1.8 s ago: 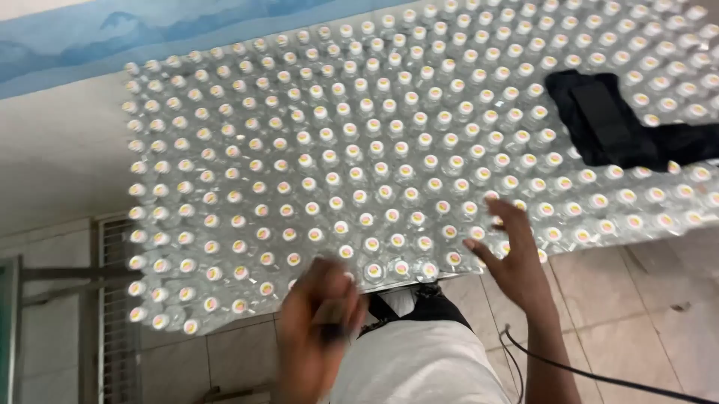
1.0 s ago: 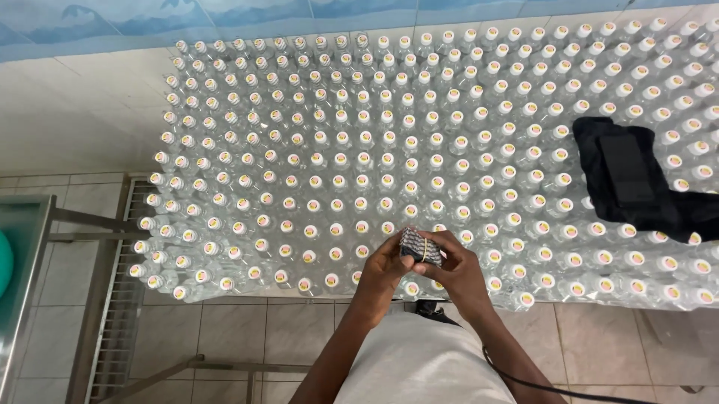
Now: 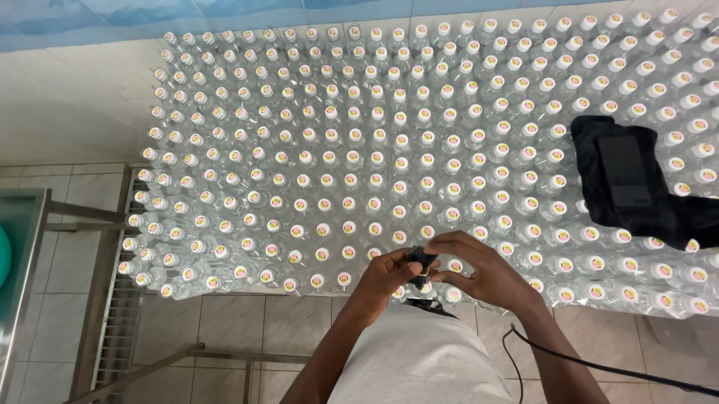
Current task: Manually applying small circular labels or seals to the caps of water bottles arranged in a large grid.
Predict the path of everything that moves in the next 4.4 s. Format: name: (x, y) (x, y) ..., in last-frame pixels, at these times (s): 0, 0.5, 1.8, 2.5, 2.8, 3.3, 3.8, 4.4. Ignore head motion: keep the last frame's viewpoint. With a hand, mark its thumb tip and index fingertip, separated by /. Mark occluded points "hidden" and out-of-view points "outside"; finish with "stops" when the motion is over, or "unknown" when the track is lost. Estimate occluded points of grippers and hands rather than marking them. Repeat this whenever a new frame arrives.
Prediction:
stack of black-printed plastic seals: (420, 263) (436, 265) (485, 259) (585, 232) (578, 229) (572, 224) (563, 220) (562, 216)
small rubber-banded bundle of seals: hidden hidden hidden (520, 229) (521, 179) (539, 160) (550, 156) (550, 154)
left hand: (425, 261)/(433, 251) (436, 266)/(443, 255) (474, 246)/(484, 249) (527, 214)/(527, 222) (533, 169)/(529, 177) (542, 161)/(541, 138) (549, 153)/(550, 145) (551, 149)/(543, 131)
right hand: (435, 278)/(425, 248) (440, 281)/(434, 254) (490, 265)/(493, 254) (589, 235)/(591, 229) (585, 228)/(578, 220) (577, 226)/(571, 219) (569, 221)/(561, 215) (567, 217)/(560, 211)

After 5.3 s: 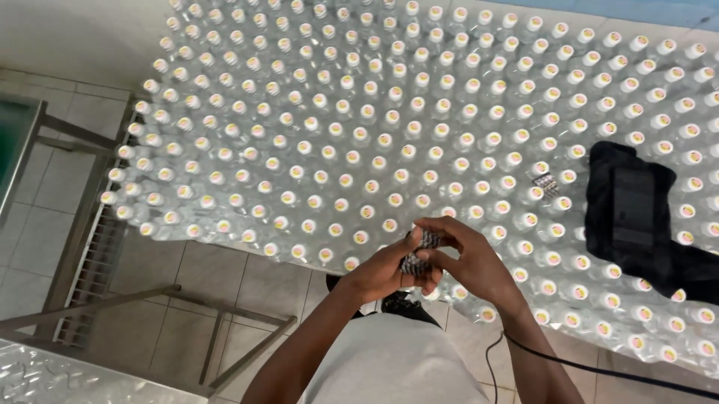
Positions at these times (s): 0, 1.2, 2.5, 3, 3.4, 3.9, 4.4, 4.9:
stack of black-printed plastic seals: (420, 251) (310, 252) (318, 254) (346, 248) (298, 244) (220, 243) (219, 235) (240, 220)
left hand: (414, 224)/(435, 261) (317, 247)/(331, 239) (306, 249)/(344, 231) (343, 238)/(367, 233) (294, 237)/(316, 215) (215, 231)/(242, 216) (218, 225)/(235, 210) (244, 214)/(252, 191)
right hand: (420, 253)/(417, 219) (315, 280)/(312, 226) (323, 259)/(313, 233) (350, 239)/(342, 227) (304, 234)/(294, 215) (254, 201)/(250, 184) (259, 187)/(253, 175) (260, 185)/(254, 170)

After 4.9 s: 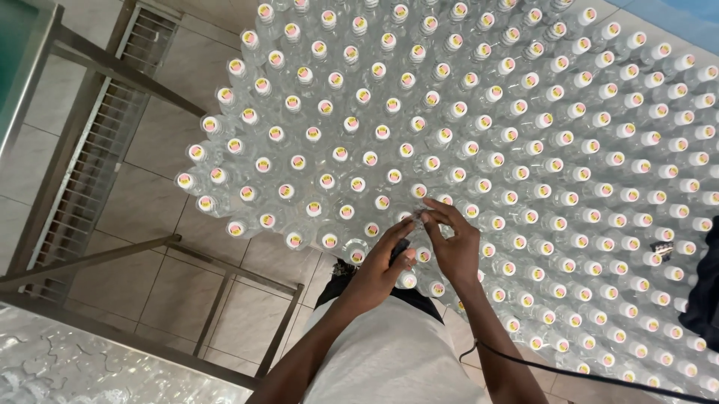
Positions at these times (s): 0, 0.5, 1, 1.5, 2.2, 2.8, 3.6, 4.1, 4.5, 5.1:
stack of black-printed plastic seals: (398, 251) (382, 250) (333, 243) (354, 250) (378, 258) (365, 249) (384, 249) (389, 244) (408, 253) (397, 255)
clear plastic cap seal: hidden hidden (364, 206) (389, 218) (405, 224) (422, 190) stops
left hand: (410, 249)/(413, 221) (386, 252)/(398, 228) (335, 238)/(351, 208) (352, 243)/(373, 242) (379, 254)/(398, 233) (365, 245)/(381, 223) (379, 245)/(399, 221) (387, 239)/(409, 221) (410, 247)/(432, 237) (400, 247)/(419, 235)
right hand: (424, 217)/(424, 200) (435, 213)/(438, 198) (412, 215)/(407, 205) (408, 228)/(412, 226) (401, 229)/(416, 202) (425, 186)/(418, 175) (421, 204)/(414, 184) (422, 205)/(417, 180) (418, 253)/(417, 223) (427, 234)/(420, 213)

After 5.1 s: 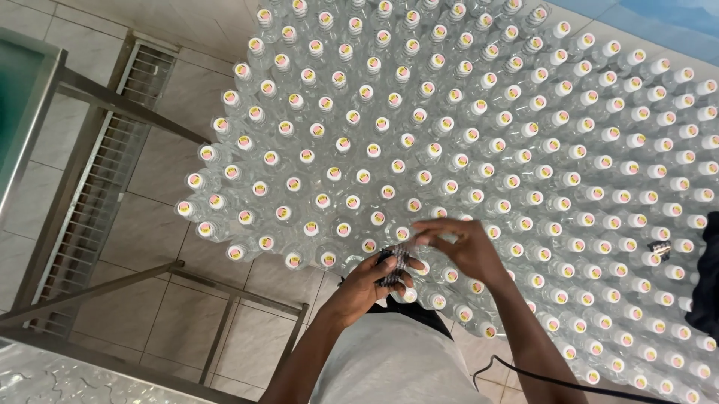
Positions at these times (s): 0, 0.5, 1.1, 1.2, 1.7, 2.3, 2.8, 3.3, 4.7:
stack of black-printed plastic seals: (392, 266) (377, 264) (385, 258) (387, 257) (400, 259) (389, 245) (375, 253) (384, 247) (389, 244)
clear plastic cap seal: (413, 241) (430, 171) (427, 174) (427, 173) (443, 161) stops
left hand: (394, 258)/(413, 245) (377, 255)/(393, 242) (386, 251)/(402, 236) (386, 251)/(402, 235) (405, 247)/(422, 237) (390, 236)/(405, 225) (373, 242)/(387, 231) (384, 236)/(399, 226) (391, 236)/(406, 222)
right hand: (420, 244)/(412, 224) (432, 171)/(426, 162) (426, 187)/(421, 161) (427, 186)/(418, 166) (413, 249)/(408, 228) (448, 150)/(441, 147) (435, 152)/(441, 143) (433, 156)/(434, 135) (442, 158)/(431, 142)

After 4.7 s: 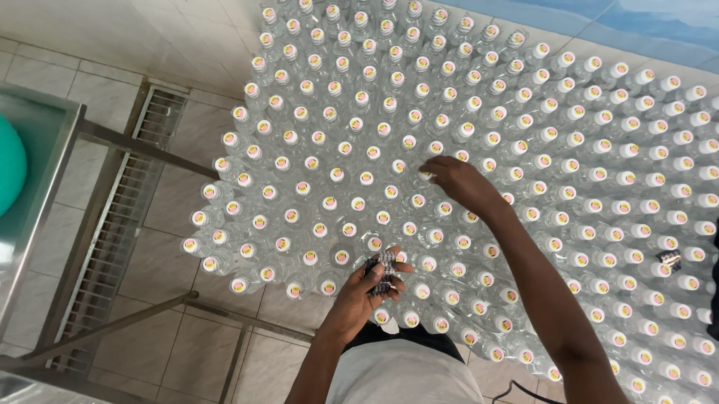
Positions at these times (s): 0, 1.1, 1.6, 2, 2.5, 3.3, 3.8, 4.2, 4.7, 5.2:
stack of black-printed plastic seals: (381, 274) (390, 269) (405, 268) (388, 264) (376, 268) (389, 255) (408, 256) (394, 254) (380, 261) (385, 260)
clear plastic cap seal: (427, 174) (430, 152) stops
clear plastic cap seal: hidden hidden (408, 261) (435, 152) (440, 148) (458, 155) stops
clear plastic cap seal: hidden hidden hidden hidden hidden hidden hidden (455, 140) (479, 101) (474, 99)
left hand: (381, 266)/(398, 251) (388, 264)/(404, 247) (408, 260)/(423, 256) (385, 254)/(401, 239) (372, 258)/(389, 244) (386, 244)/(400, 229) (412, 248)/(426, 237) (392, 244)/(406, 229) (378, 252)/(391, 237) (380, 250)/(393, 236)
right hand: (432, 184)/(420, 170) (407, 259)/(400, 233) (419, 259)/(413, 243) (448, 154)/(439, 145) (437, 153)/(435, 144) (430, 204)/(426, 185) (422, 248)/(421, 237) (466, 140)/(456, 141) (473, 101)/(478, 91) (470, 113)/(469, 92)

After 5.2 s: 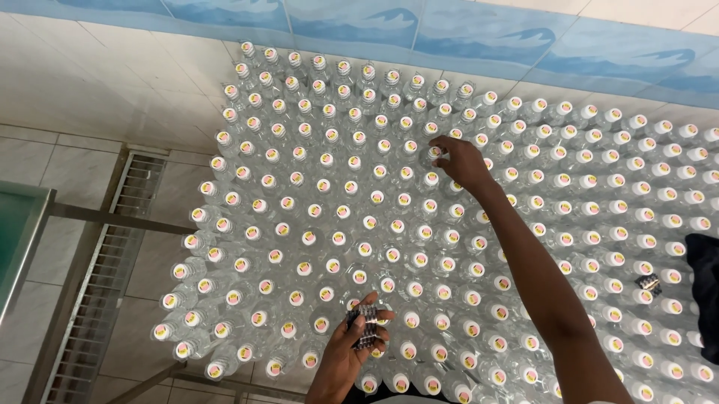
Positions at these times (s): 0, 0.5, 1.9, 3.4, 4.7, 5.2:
stack of black-printed plastic seals: (366, 327) (365, 324) (399, 330) (370, 333) (394, 337) (364, 343)
left hand: (359, 318)/(373, 298) (360, 315)/(374, 295) (403, 321)/(417, 306) (366, 321)/(381, 299) (398, 328)/(413, 310) (362, 334)/(375, 309)
right hand: (434, 165)/(430, 145) (432, 162)/(428, 146) (409, 319)/(400, 302) (431, 187)/(432, 180) (410, 325)/(404, 311) (432, 196)/(427, 185)

